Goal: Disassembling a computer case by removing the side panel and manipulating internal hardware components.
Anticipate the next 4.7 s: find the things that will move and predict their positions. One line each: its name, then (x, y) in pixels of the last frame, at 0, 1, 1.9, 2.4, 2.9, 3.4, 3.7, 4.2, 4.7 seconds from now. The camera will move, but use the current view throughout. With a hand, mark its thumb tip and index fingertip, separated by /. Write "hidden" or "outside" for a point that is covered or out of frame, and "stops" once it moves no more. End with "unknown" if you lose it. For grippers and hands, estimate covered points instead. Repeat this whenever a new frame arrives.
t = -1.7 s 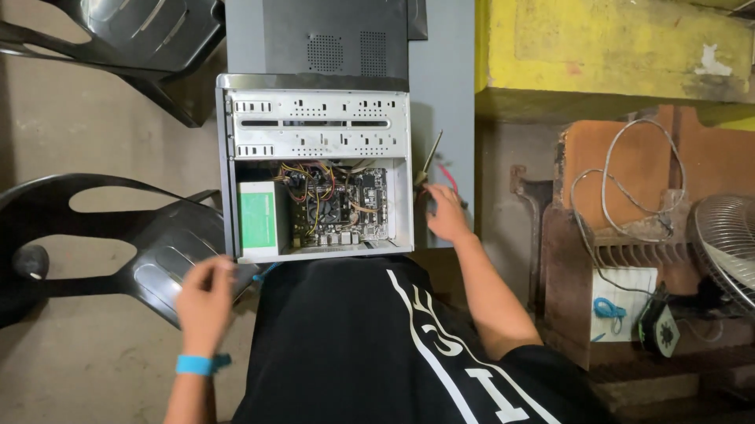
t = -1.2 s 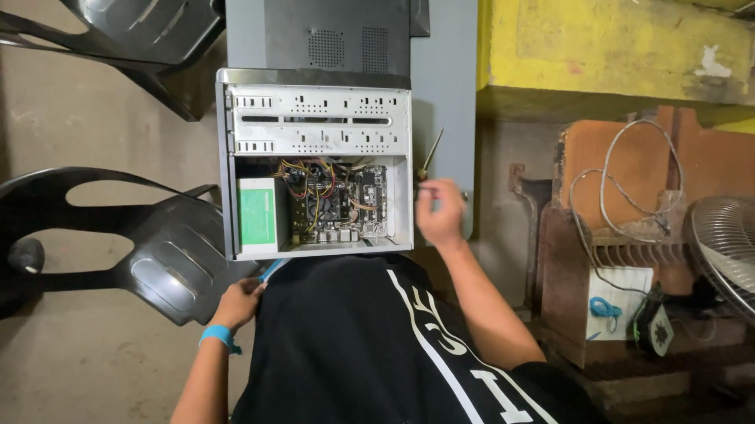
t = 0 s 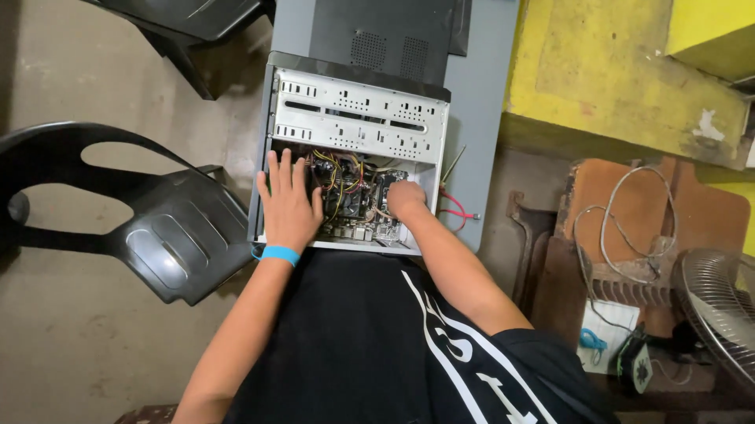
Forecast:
left hand: (318, 189)/(302, 161) (312, 193)/(305, 158) (317, 191)/(307, 161) (373, 158)/(390, 128) (363, 156)/(389, 124) (360, 144)/(381, 126) (392, 162)/(385, 129) (349, 165)/(349, 140) (346, 218)/(365, 207)
right hand: (399, 203)/(401, 204) (403, 187)/(406, 195) (362, 170)/(366, 165) (354, 148)/(361, 153) (352, 150)/(355, 150) (344, 176)/(348, 173) (388, 182)/(395, 173) (378, 212)/(375, 212) (380, 209)/(367, 207)

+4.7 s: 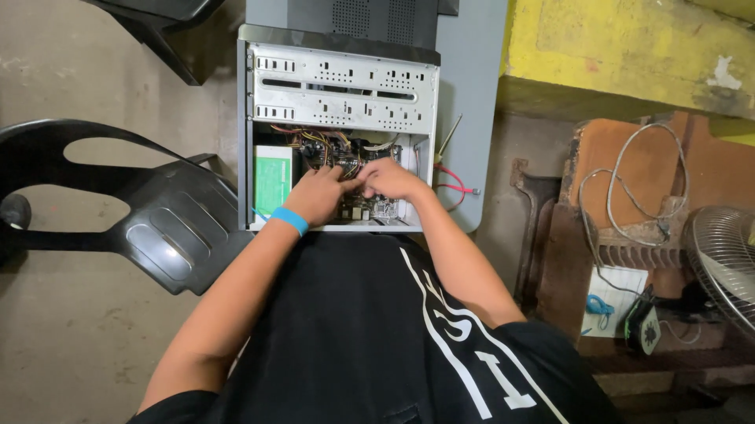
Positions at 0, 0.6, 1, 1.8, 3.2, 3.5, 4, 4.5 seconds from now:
left hand: (335, 196)/(355, 184) (346, 199)/(354, 196) (349, 206)/(365, 193) (340, 198)/(356, 188) stops
right hand: (370, 185)/(357, 184) (375, 189)/(369, 188) (373, 191)/(371, 195) (371, 191)/(372, 191) (370, 186)/(370, 190) (369, 177)/(369, 183) (383, 202)/(379, 197) (387, 202)/(381, 199)

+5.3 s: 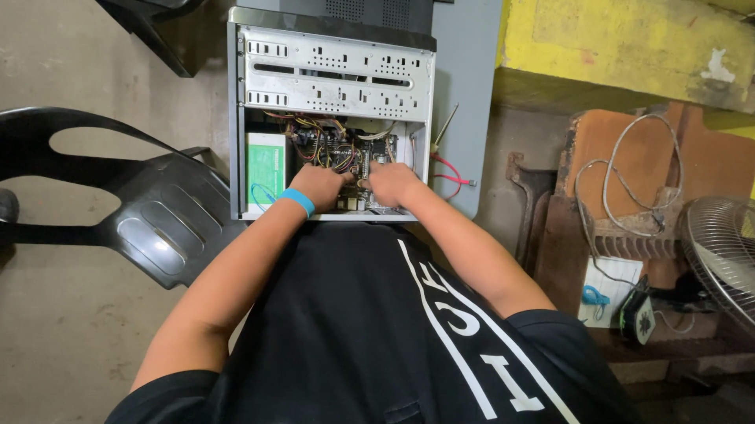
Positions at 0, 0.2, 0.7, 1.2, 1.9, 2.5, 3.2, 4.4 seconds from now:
right hand: (380, 194)/(371, 190) (371, 191)/(365, 192) (365, 190)/(365, 190) (365, 192)/(369, 193) (368, 185)/(365, 189) (368, 185)/(368, 191) (386, 179)/(364, 182) (380, 179)/(353, 184)

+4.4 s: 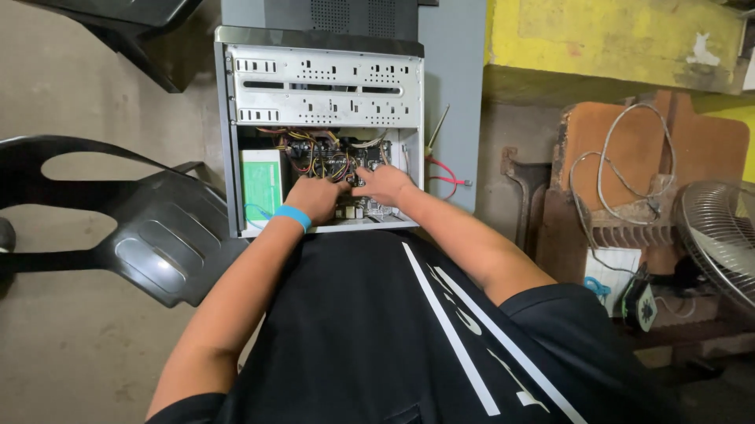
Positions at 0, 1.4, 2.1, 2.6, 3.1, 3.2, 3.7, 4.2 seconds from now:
small coin cell battery: hidden hidden hidden hidden (383, 170) (439, 145) (449, 150) hidden
left hand: (332, 205)/(346, 185) (329, 202)/(345, 188) (330, 201)/(344, 189) (331, 201)/(344, 188) (334, 198)/(343, 190) (336, 196)/(343, 188) (333, 157)/(334, 143) (337, 140)/(327, 143)
right hand: (376, 184)/(349, 191) (369, 188)/(344, 192) (369, 190)/(346, 194) (367, 194)/(363, 198) (384, 182)/(379, 167) (434, 145)/(442, 133) (443, 149)/(447, 145) (440, 123)/(439, 127)

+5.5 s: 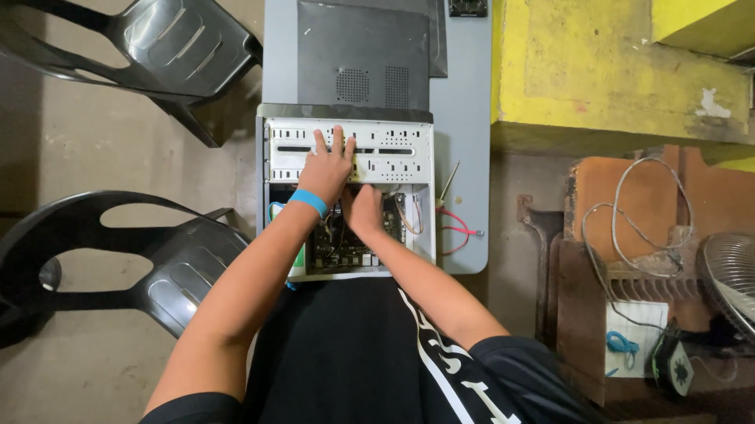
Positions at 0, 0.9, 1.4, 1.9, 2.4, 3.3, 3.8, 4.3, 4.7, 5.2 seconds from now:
left hand: (329, 178)/(349, 140) (330, 217)/(336, 205) (346, 227)/(349, 218) (347, 240)/(344, 234) (346, 245)/(347, 226) (347, 252)/(347, 241) (352, 248)/(353, 224) (352, 249)/(351, 227) (357, 252)/(358, 224) (341, 216)/(334, 194)
right hand: (347, 184)/(347, 192) (344, 200)/(356, 192) (347, 191)/(353, 186) (346, 195)/(354, 208) (346, 196)/(347, 204) (341, 190)/(346, 197) (336, 204)/(356, 200) (352, 193)/(350, 214) (342, 193)/(349, 208) (354, 191)/(359, 204)

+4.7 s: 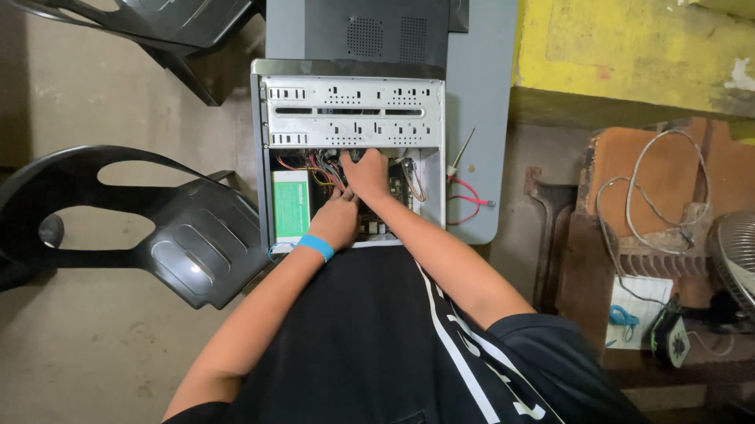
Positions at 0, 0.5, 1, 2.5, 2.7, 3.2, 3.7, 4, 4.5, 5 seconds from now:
hard drive with green circuit board: (354, 154) (361, 156) (364, 159) (371, 182) (380, 187) (504, 175) (467, 125) (454, 135) (449, 128) (455, 123)
left hand: (360, 220)/(362, 191) (345, 182)/(338, 159) (348, 176)/(338, 173) (335, 212)/(340, 185) (327, 220)/(342, 205) (292, 180)/(268, 152) (297, 184)/(260, 153) stops
right hand: (346, 157)/(354, 174) (360, 156)/(364, 170) (356, 160)/(360, 177) (380, 173)/(377, 177) (403, 193)/(396, 195) (519, 196)/(513, 180) (461, 140)/(467, 140) (452, 150)/(461, 144) stops

